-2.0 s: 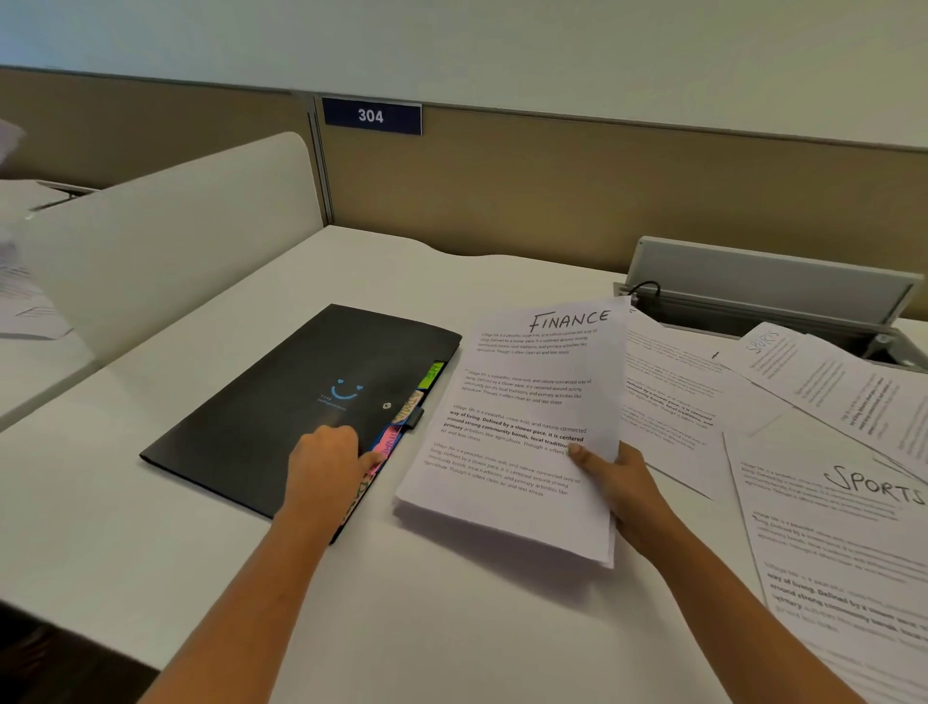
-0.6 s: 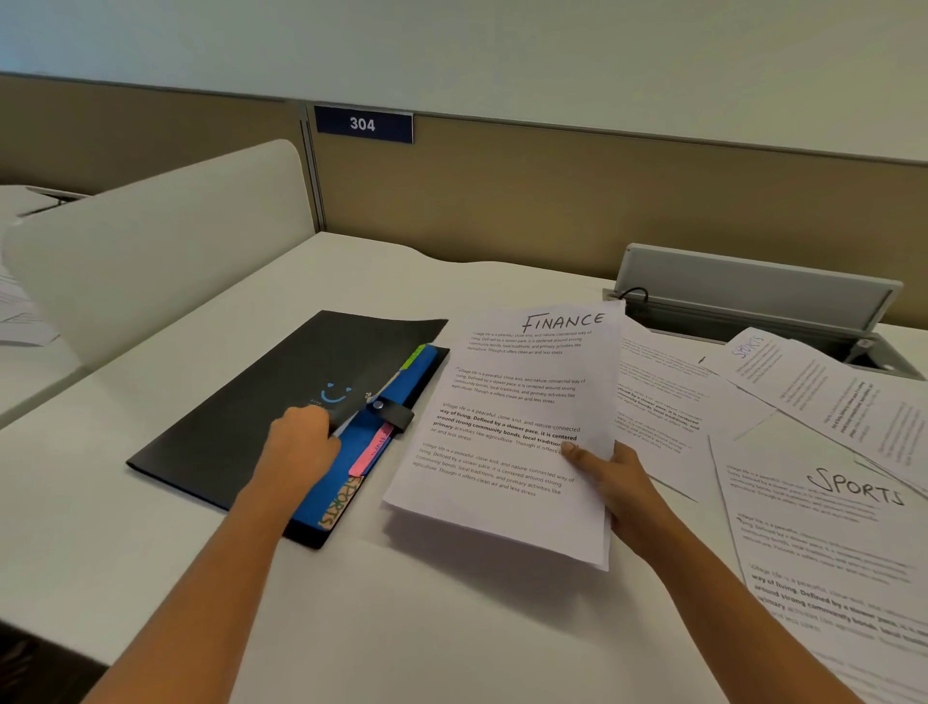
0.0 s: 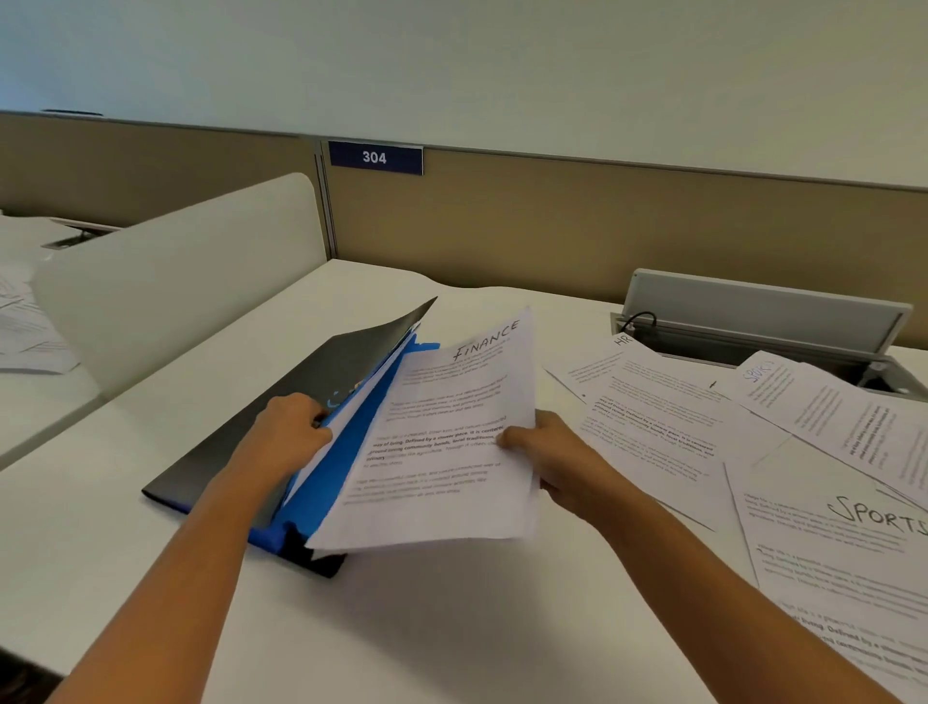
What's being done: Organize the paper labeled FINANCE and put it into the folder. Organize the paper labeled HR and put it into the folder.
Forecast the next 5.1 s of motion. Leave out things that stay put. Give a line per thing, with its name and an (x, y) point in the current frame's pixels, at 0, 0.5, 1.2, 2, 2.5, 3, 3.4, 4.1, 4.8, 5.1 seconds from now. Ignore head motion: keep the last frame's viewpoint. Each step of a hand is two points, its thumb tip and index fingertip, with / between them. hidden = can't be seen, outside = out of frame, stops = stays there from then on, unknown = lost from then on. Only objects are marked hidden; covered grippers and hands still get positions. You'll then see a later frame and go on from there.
black expanding folder with smiley: (290, 421) (294, 430) (312, 433) (317, 438) (316, 439) (318, 439) (319, 439) (321, 441) (327, 436) (328, 436)
papers labeled FINANCE: (442, 440) (401, 441) (388, 443) (394, 454) (397, 454) (394, 451) (399, 456) (402, 452) hidden hidden
sheet labeled HR: (664, 431) (664, 431) (664, 431) (664, 431) (664, 431) (664, 431) (664, 431) (664, 431) (664, 431) (693, 432)
left hand: (319, 430)/(304, 438) (336, 430)/(333, 442) (355, 430)/(357, 433) (374, 440)/(370, 436) (375, 440)/(369, 429) (377, 448)/(372, 439) (377, 447)/(370, 439) (379, 448)/(373, 448) (401, 480)/(378, 462) (504, 522)/(484, 476)
right hand: (498, 439)/(482, 419) (434, 448)/(418, 428) (390, 459)/(408, 439) (392, 453)/(402, 441) (377, 507)/(380, 467) (430, 458)/(442, 415) (436, 466)/(413, 436) (424, 477)/(404, 442) (518, 485)/(532, 443) (612, 504)/(638, 467)

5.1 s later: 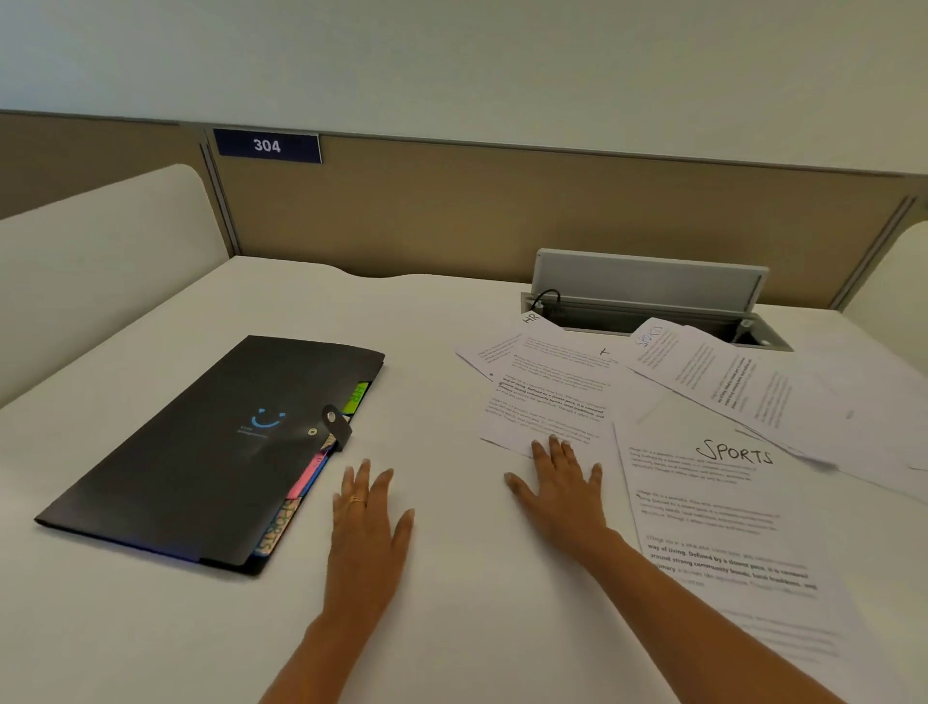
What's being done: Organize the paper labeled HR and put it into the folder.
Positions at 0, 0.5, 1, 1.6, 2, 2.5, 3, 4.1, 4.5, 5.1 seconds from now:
sheet labeled HR: (552, 399) (489, 430) (473, 444) (479, 446) (473, 442) (465, 438) (490, 446) (523, 361) (514, 379) (509, 367)
sheet labeled HR: (497, 350) (497, 350) (546, 389) (553, 396) (544, 404) (529, 418) (556, 399) hidden hidden hidden
left hand: (408, 504)/(388, 462) (478, 506)/(453, 458) (444, 500)/(412, 476) (452, 499)/(398, 461) (455, 478)/(405, 459) (463, 484)/(411, 449) (487, 494)/(436, 451) (486, 388)/(471, 364) (469, 429)/(465, 397) (459, 405)/(454, 381)
right hand: (512, 472)/(537, 435) (521, 511)/(507, 488) (561, 453)/(563, 426) (554, 459)/(556, 420) (547, 456)/(558, 425) (548, 446)/(552, 433) (534, 466)/(574, 431) (560, 394)/(563, 366) (559, 421)/(555, 390) (542, 400)/(546, 374)

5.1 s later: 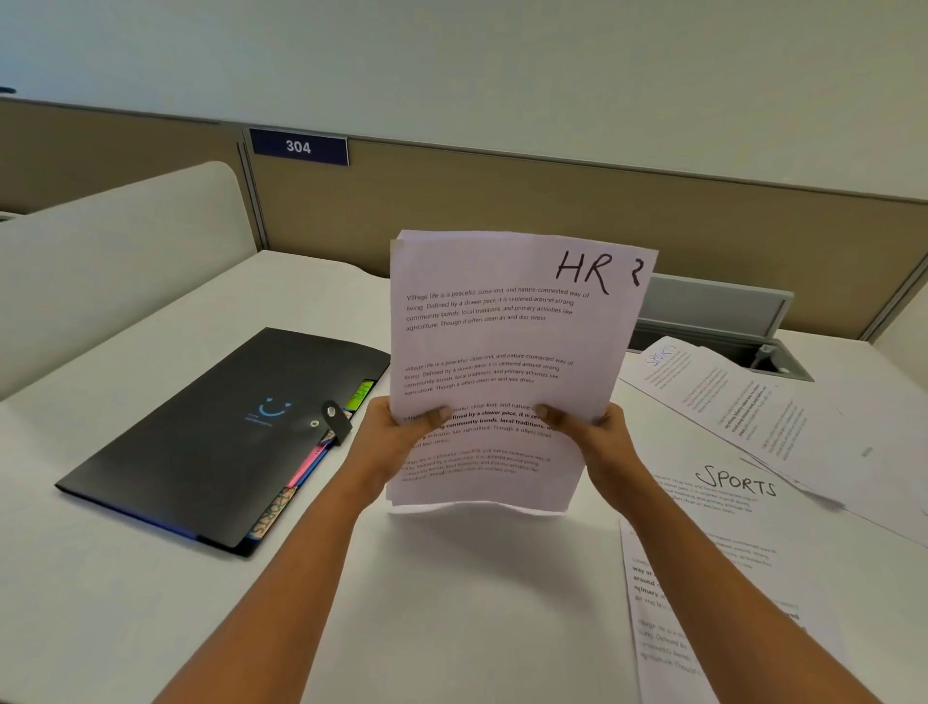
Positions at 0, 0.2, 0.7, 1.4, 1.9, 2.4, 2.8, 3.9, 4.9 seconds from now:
black expanding folder with smiley: (229, 431) (229, 431) (229, 431) (229, 431) (229, 431) (215, 427) (209, 426) (221, 431) (227, 433)
sheet labeled HR: (503, 377) (494, 382) (504, 363) (464, 403) (452, 414) (406, 415) (336, 415) (302, 432) (307, 436)
left hand: (450, 411)/(446, 387) (440, 416)/(438, 395) (374, 448)/(381, 440) (312, 452)/(288, 449) (313, 460)/(279, 441) (262, 406)/(263, 421) (255, 394)/(261, 406) (273, 396)/(278, 390) (283, 406)/(286, 405)
right hand: (533, 413)/(540, 387) (526, 428)/(530, 404) (517, 404)/(523, 394) (498, 419)/(495, 414) (485, 423)/(482, 417) (456, 422)/(451, 419) (391, 401)/(390, 392) (308, 428)/(322, 413) (285, 483)/(312, 457)

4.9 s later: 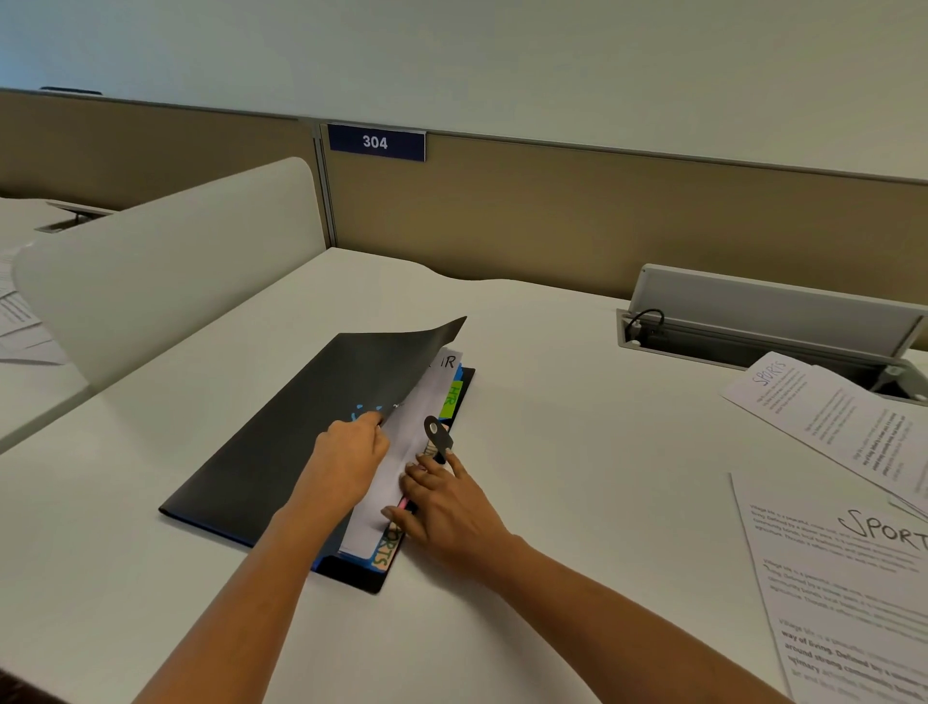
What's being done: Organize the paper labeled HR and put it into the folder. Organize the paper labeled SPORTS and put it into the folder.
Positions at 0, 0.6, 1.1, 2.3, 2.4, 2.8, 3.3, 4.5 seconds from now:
sheet labeled HR: (402, 450) (400, 449) (415, 436) hidden hidden hidden hidden hidden
sheet labeled SPORTS in black: (850, 595) (850, 595) (850, 595) (864, 619) (832, 593) (804, 566) (715, 608) (715, 608)
sheet labeled SPORTS in blue: (847, 425) (847, 425) (847, 425) (847, 425) (847, 425) (867, 438) (849, 445) (769, 523)
left hand: (379, 417)/(378, 415) (384, 420)/(380, 410) (395, 431)/(391, 421) (725, 569)/(652, 486) (735, 574)/(661, 488) (661, 528)/(622, 475) (648, 511)/(610, 467) (704, 537)/(604, 459)
right hand: (388, 504)/(400, 471) (392, 500)/(403, 465) (388, 507)/(398, 463) (702, 487)/(698, 469) (717, 474)/(700, 458) (862, 481)/(875, 455) (893, 537)/(877, 521) (880, 499)/(876, 489)

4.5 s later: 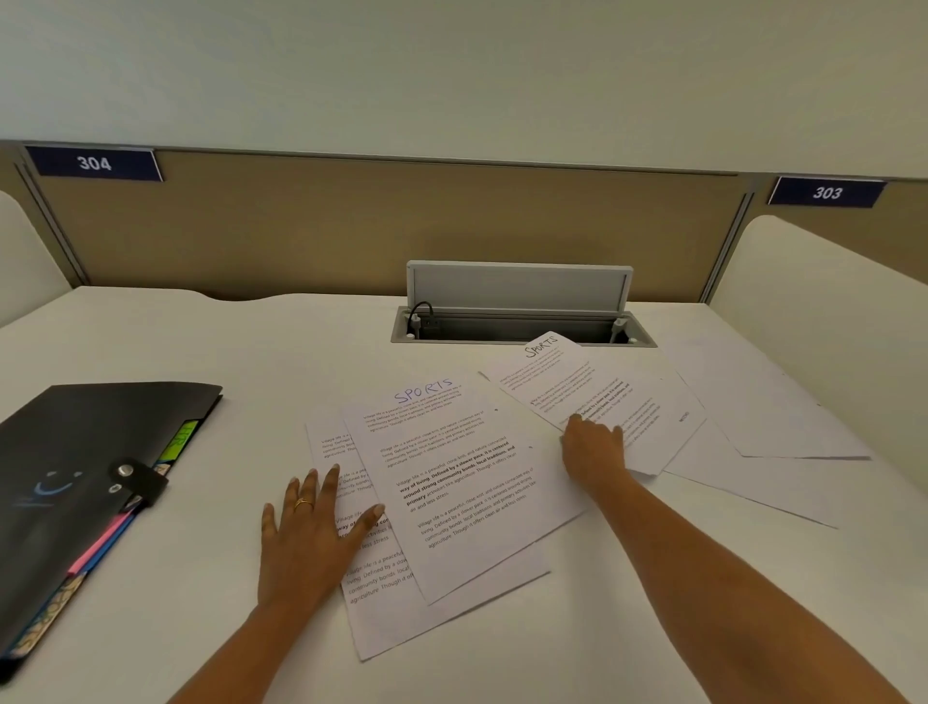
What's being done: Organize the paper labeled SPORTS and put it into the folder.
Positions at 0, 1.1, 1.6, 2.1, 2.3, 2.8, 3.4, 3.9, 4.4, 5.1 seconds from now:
sheet labeled SPORTS in black: (392, 559) (392, 559) (356, 629) (394, 640) (386, 666) hidden hidden hidden hidden hidden
SPORTS sheet with RECEIVED stamp: (594, 399) (424, 479) (400, 503) (397, 502) (391, 518) (317, 386) (323, 403) (313, 409) (282, 432) (281, 399)
left hand: (375, 511)/(330, 457) (339, 501)/(303, 478) (341, 482)/(312, 476) (337, 477)/(342, 477) (337, 495)/(342, 478) (293, 410)/(286, 382) (296, 454)/(297, 407) (288, 449)/(278, 417) (258, 440)/(254, 401) (252, 435)/(238, 413)
right hand: (572, 432)/(576, 424) (407, 461)/(417, 455) (446, 463)/(485, 446) (447, 489)/(488, 462) (439, 492)/(469, 473) (410, 390)/(412, 383) (385, 446)/(382, 414) (397, 428)/(394, 406) (374, 426)/(375, 394) (354, 442)/(359, 405)

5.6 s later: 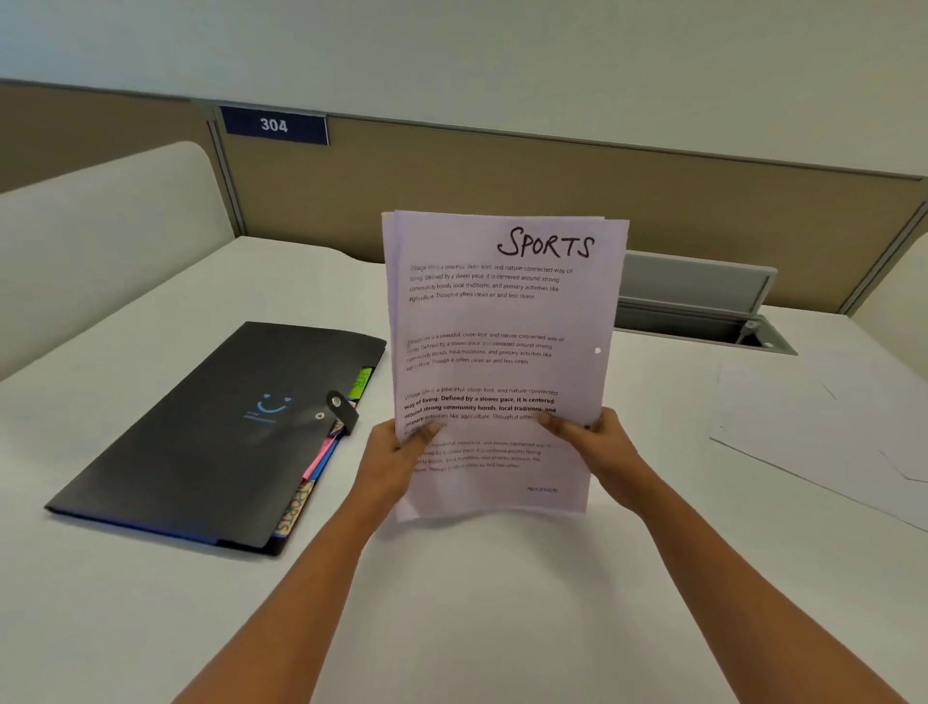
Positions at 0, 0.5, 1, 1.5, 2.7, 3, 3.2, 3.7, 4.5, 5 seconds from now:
black expanding folder with smiley: (232, 428) (232, 428) (232, 428) (232, 428) (232, 426) (237, 427) (235, 426) (233, 427) (212, 422) (214, 419)
SPORTS sheet with RECEIVED stamp: (497, 369) (438, 396) (460, 418) (460, 427) (444, 428) (477, 453) (463, 463) (463, 462) (426, 444) (344, 400)
left hand: (435, 415)/(437, 409) (334, 437)/(314, 424) (308, 481)/(255, 448) (275, 491)/(263, 473) (286, 467)/(266, 476) (299, 491)/(271, 478) (291, 491)/(271, 478) (292, 489)/(280, 482) (240, 446)/(250, 416) (248, 435)/(254, 407)
right hand: (538, 415)/(534, 401) (479, 432)/(476, 429) (495, 447)/(496, 448) (497, 457)/(497, 452) (500, 431)/(488, 424) (528, 468)/(520, 454) (516, 479)/(511, 463) (518, 481)/(512, 463) (490, 458)/(479, 446) (401, 374)/(397, 368)

